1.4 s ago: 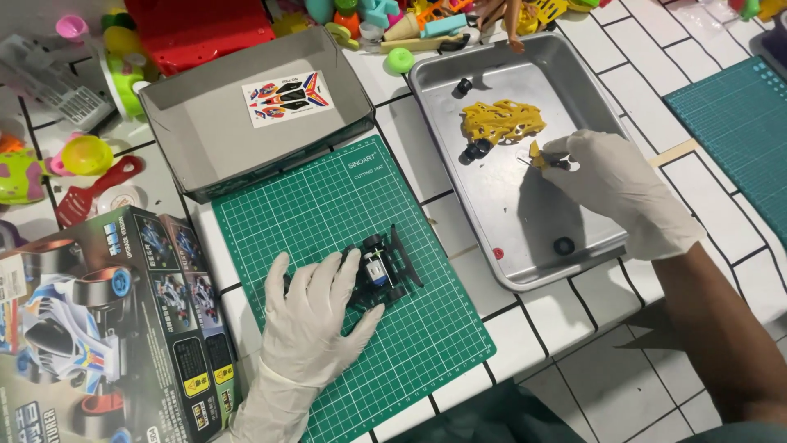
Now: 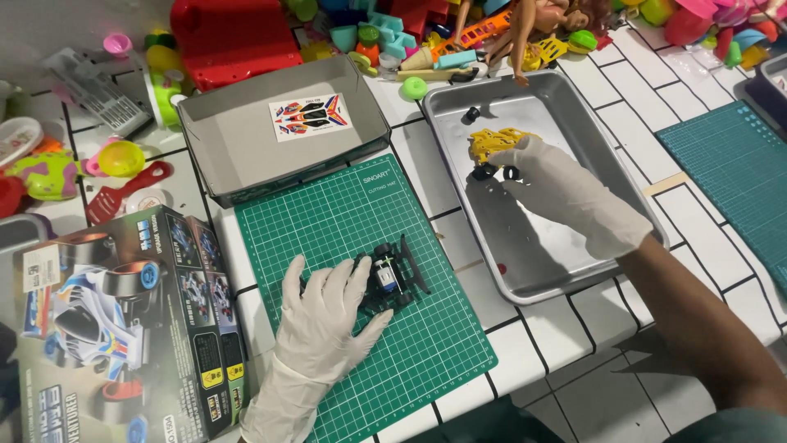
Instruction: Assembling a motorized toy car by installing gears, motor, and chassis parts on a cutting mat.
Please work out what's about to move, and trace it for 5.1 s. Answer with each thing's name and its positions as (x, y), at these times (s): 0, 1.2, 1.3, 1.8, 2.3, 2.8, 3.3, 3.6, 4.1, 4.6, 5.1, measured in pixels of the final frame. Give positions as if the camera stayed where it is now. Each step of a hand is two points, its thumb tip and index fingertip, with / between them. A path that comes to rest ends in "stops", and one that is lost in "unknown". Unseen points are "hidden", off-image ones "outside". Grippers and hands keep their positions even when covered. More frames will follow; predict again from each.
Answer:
black wheel hub: (510, 174) hidden hidden (388, 300) hidden hidden hidden hidden hidden (394, 319) (393, 328)
left hand: (393, 312)/(364, 262) (383, 305)/(372, 287) (381, 305)/(370, 294) (389, 308)/(375, 302) (388, 311)/(375, 285) (396, 326)/(373, 299) (390, 315)/(378, 291) (388, 307)/(380, 291) (397, 305)/(384, 282) (390, 309)/(384, 283) (392, 319)/(380, 294)
right hand: (509, 188)/(488, 166) (402, 292)/(383, 275) (393, 295)/(374, 281) (392, 308)/(385, 280) (393, 315)/(395, 282) (399, 318)/(392, 287) (399, 316)/(399, 282) (398, 316)/(399, 282) (398, 310)/(395, 287) (397, 320)/(393, 290) (403, 327)/(402, 275)

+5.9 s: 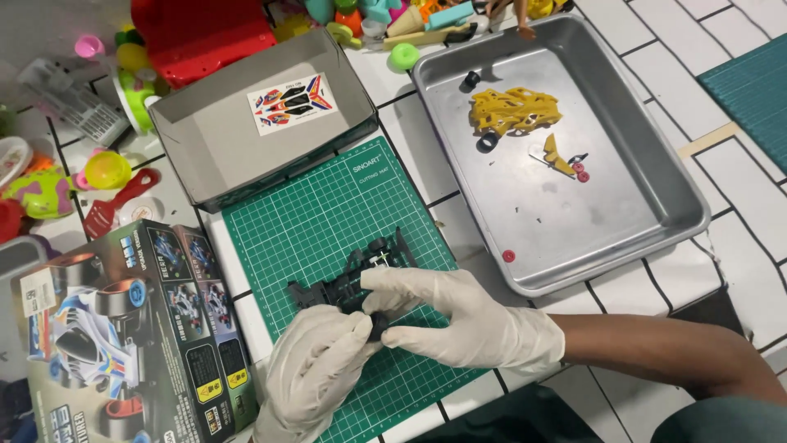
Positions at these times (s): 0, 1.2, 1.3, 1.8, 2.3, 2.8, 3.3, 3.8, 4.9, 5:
black rubber tire: (376, 326) (530, 199) stops
black wheel hub: (376, 326) (533, 198) stops
black rubber tire: (487, 141) (496, 151) (496, 149) (450, 194) (378, 264) (371, 314) (375, 313) (380, 318) stops
black wheel hub: (470, 81) (470, 81) (470, 81) (468, 84) (384, 260) (374, 314) (378, 314) (382, 320) stops
left hand: (377, 341)/(363, 322) (387, 419)/(335, 309) (386, 416)/(333, 311) (378, 410)/(331, 310) (353, 329)/(329, 306) (360, 320)/(356, 301) (370, 322)/(360, 304) (377, 332)/(362, 308) (397, 334)/(375, 297) (384, 330)/(367, 300)
right hand: (387, 340)/(370, 279) (494, 157)/(494, 152) (493, 155)/(504, 164) (472, 92)/(468, 96) (396, 271)/(393, 258) (388, 325)/(381, 275) (386, 331)/(383, 289) (384, 335)/(379, 293) (384, 328)/(388, 302) (389, 329)/(382, 299)

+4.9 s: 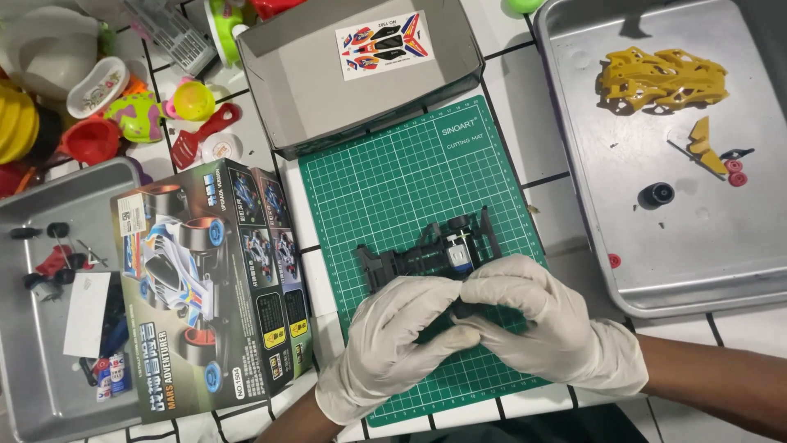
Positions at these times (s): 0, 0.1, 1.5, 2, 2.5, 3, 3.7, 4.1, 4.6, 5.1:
black rubber tire: (460, 309) (459, 310) (468, 346) (486, 347) (510, 334) (766, 163) (699, 203) stops
black wheel hub: (460, 309) (459, 310) (468, 346) (487, 347) (513, 336) (603, 272) (702, 202) stops
thin metal axle: (692, 159) (692, 159) (692, 159) (692, 159) (692, 159) (702, 156) (715, 151) hidden hidden hidden
left hand: (479, 334)/(458, 285) (465, 326)/(448, 288) (444, 344)/(464, 329) (456, 377)/(445, 333) (448, 367)/(439, 322) (441, 361)/(428, 312) (445, 351)/(430, 305) (445, 360)/(433, 310) (446, 358)/(441, 306) (446, 360)/(443, 310)
right hand: (456, 316)/(468, 293) (460, 318)/(462, 287) (464, 372)/(442, 306) (469, 349)/(466, 313) (496, 348)/(493, 306) (716, 182)/(704, 164) (706, 159)/(685, 150) (709, 152)/(726, 174) (751, 190)/(690, 183) (655, 202)/(647, 157)

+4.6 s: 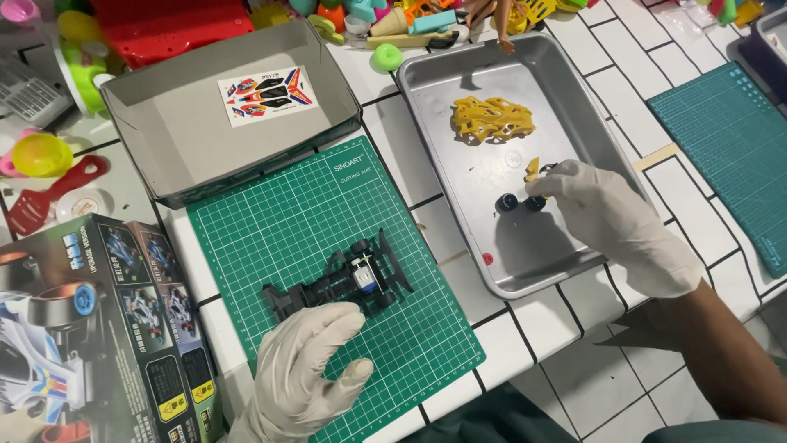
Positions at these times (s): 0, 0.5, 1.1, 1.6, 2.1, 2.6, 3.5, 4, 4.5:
black rubber tire: (507, 203) (507, 203) (356, 290) (349, 311) (337, 312) (337, 316) (340, 316) stops
black wheel hub: (508, 202) (508, 202) (356, 290) (349, 311) (337, 312) (337, 316) (340, 316) stops
left hand: (366, 362)/(355, 315) (366, 362)/(357, 317) (352, 312)/(346, 302) (356, 323)/(335, 310) (343, 320)/(324, 309) (342, 325)/(335, 310) (343, 322)/(329, 298) (353, 320)/(344, 297) (357, 316)/(344, 299)
right hand: (561, 189)/(526, 189) (507, 206)/(495, 173) (374, 313)/(361, 293) (381, 318)/(361, 304) (385, 315)/(367, 301) (389, 318)/(366, 307) (385, 328)/(356, 323) (397, 310)/(371, 293) (400, 315)/(365, 297)

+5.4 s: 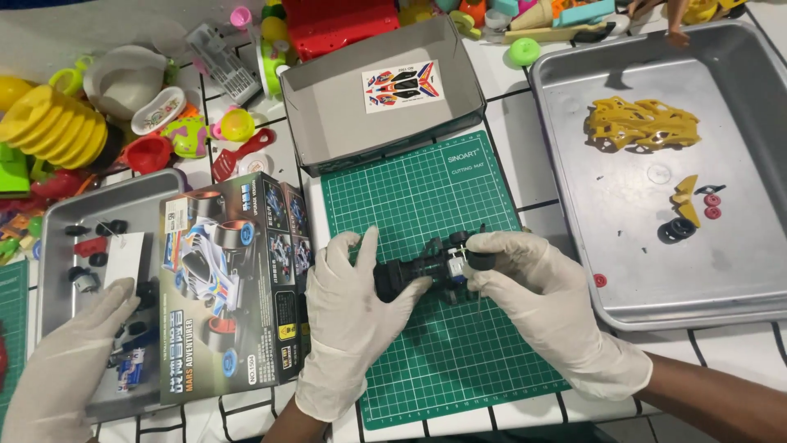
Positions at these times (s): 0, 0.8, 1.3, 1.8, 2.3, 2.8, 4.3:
black toy car chassis with motor: (428, 269) (445, 270) (444, 286) (434, 293) (439, 280) (439, 293) (424, 290)
black rubber tire: (481, 258) (503, 250) (474, 244) (456, 254) (445, 241) (465, 251) (445, 246)
black wheel hub: (481, 258) (503, 250) (474, 244) (456, 254) (445, 241) (465, 251) (445, 246)
thin metal axle: (473, 278) (477, 268) (460, 266) (457, 263) (453, 260) (451, 258) hidden
left hand: (423, 278)/(372, 233) (431, 295)/(401, 276) (426, 297)/(409, 279) (430, 302)/(417, 298) (398, 326)/(367, 248) (406, 283)/(401, 280) (397, 266)/(396, 250)
right hand: (477, 279)/(478, 245) (497, 273)/(504, 248) (477, 270)/(480, 244) (465, 280)/(458, 251) (446, 279)/(443, 233) (462, 272)/(474, 256) (476, 276)/(457, 251)

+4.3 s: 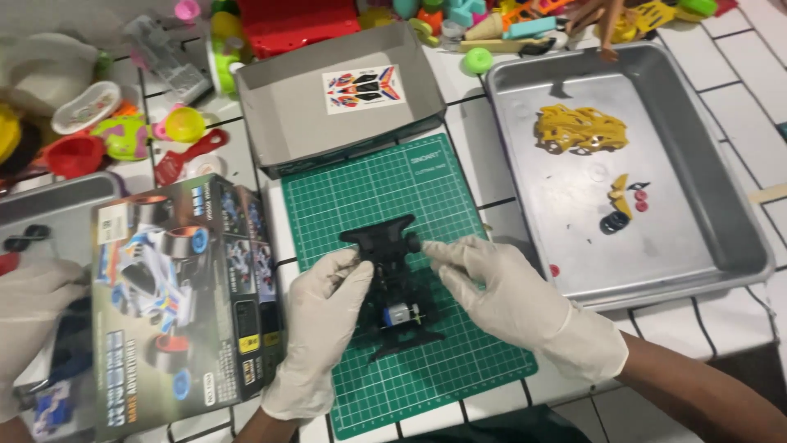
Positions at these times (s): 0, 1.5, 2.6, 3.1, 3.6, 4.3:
black toy car chassis with motor: (393, 289) (394, 313) (408, 302) stops
black rubber tire: (614, 221) (383, 287) (357, 274) stops
black wheel hub: (616, 220) (383, 287) (357, 274) stops
left hand: (366, 266)/(364, 251) (383, 290)/(381, 265) (370, 281)/(362, 261) (370, 281)/(361, 257) (369, 278)/(362, 258) (370, 286)/(363, 262)
right hand: (446, 271)/(426, 248) (401, 285)/(389, 251) (426, 265)/(418, 242) (427, 265)/(418, 242) (431, 266)/(419, 247) (424, 264)/(415, 252)

